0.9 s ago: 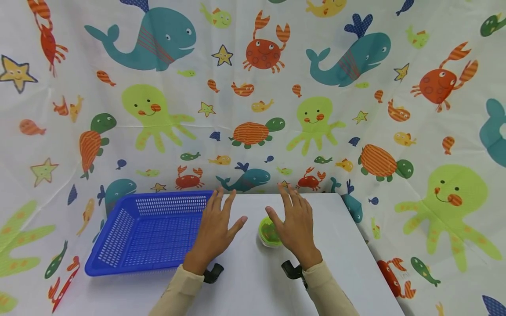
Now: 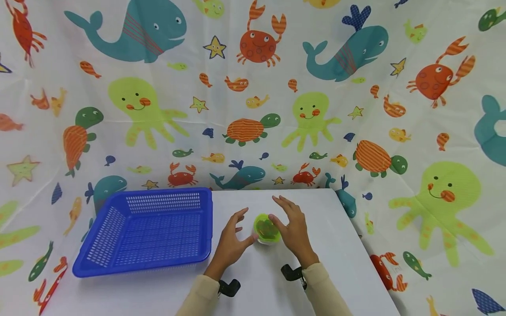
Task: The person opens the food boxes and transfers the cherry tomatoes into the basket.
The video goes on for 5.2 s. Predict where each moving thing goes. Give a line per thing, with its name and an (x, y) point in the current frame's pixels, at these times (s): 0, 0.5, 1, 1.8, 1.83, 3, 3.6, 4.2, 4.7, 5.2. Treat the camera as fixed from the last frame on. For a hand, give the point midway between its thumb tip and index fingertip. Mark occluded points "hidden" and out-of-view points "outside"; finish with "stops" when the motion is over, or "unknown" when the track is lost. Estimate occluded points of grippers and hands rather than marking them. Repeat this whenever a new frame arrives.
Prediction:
green plastic lid: (267, 226) (267, 226) (267, 226) (266, 226) (267, 226) (268, 225) (271, 222) (281, 221) (288, 223) (292, 224)
left hand: (248, 222) (250, 228) (252, 229) (253, 231) (253, 231) (254, 231) (254, 231) (256, 230) stops
right hand: (267, 207) (267, 216) (268, 228) (269, 238) (269, 238) (271, 239) (275, 233) (285, 233) (293, 235) (296, 236)

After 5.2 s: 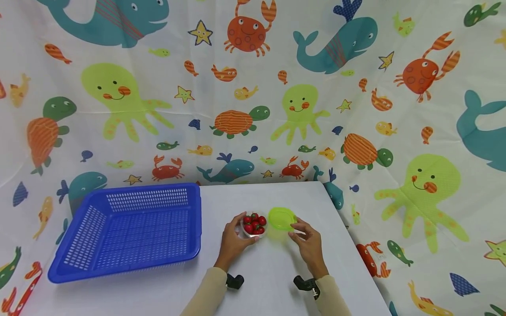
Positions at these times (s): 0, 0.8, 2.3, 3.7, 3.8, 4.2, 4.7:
right hand: (286, 230) (289, 235) (272, 223) (242, 226) (242, 226) (246, 223) (241, 214)

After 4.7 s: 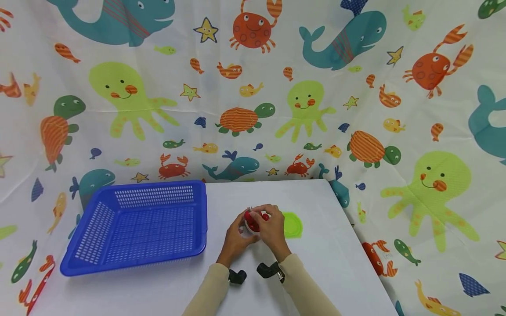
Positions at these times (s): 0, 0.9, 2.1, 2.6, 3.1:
red cherry tomato: (265, 217) (208, 213) (159, 218) (150, 218) (153, 221)
right hand: (246, 212) (206, 207) (156, 214) (150, 213) (152, 217)

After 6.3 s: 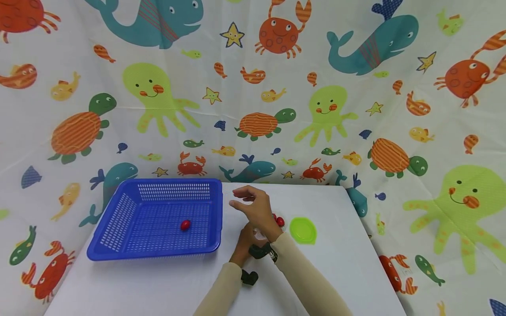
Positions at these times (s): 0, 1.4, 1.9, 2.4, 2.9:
right hand: (227, 197) (272, 223) (270, 225) (269, 226) (272, 222)

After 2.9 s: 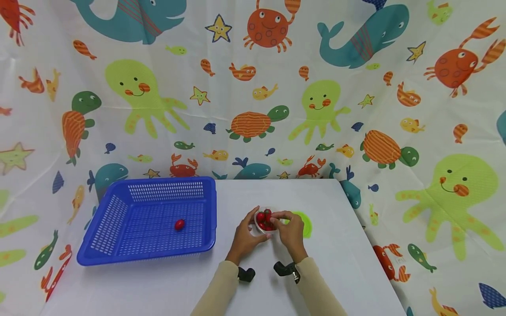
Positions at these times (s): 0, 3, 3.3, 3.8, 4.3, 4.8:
red cherry tomato: (271, 223) (176, 200) (168, 197) (161, 197) (163, 205) (167, 218)
right hand: (266, 218) (175, 196) (167, 194) (161, 195) (161, 203) (164, 215)

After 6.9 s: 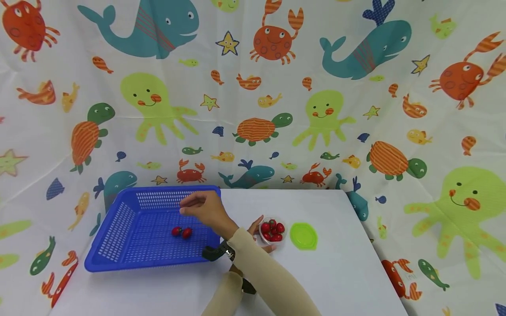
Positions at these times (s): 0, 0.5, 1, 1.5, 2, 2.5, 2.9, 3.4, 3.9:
right hand: (175, 208) (197, 199) (224, 198) (254, 202) (268, 210) (272, 218) (272, 221) stops

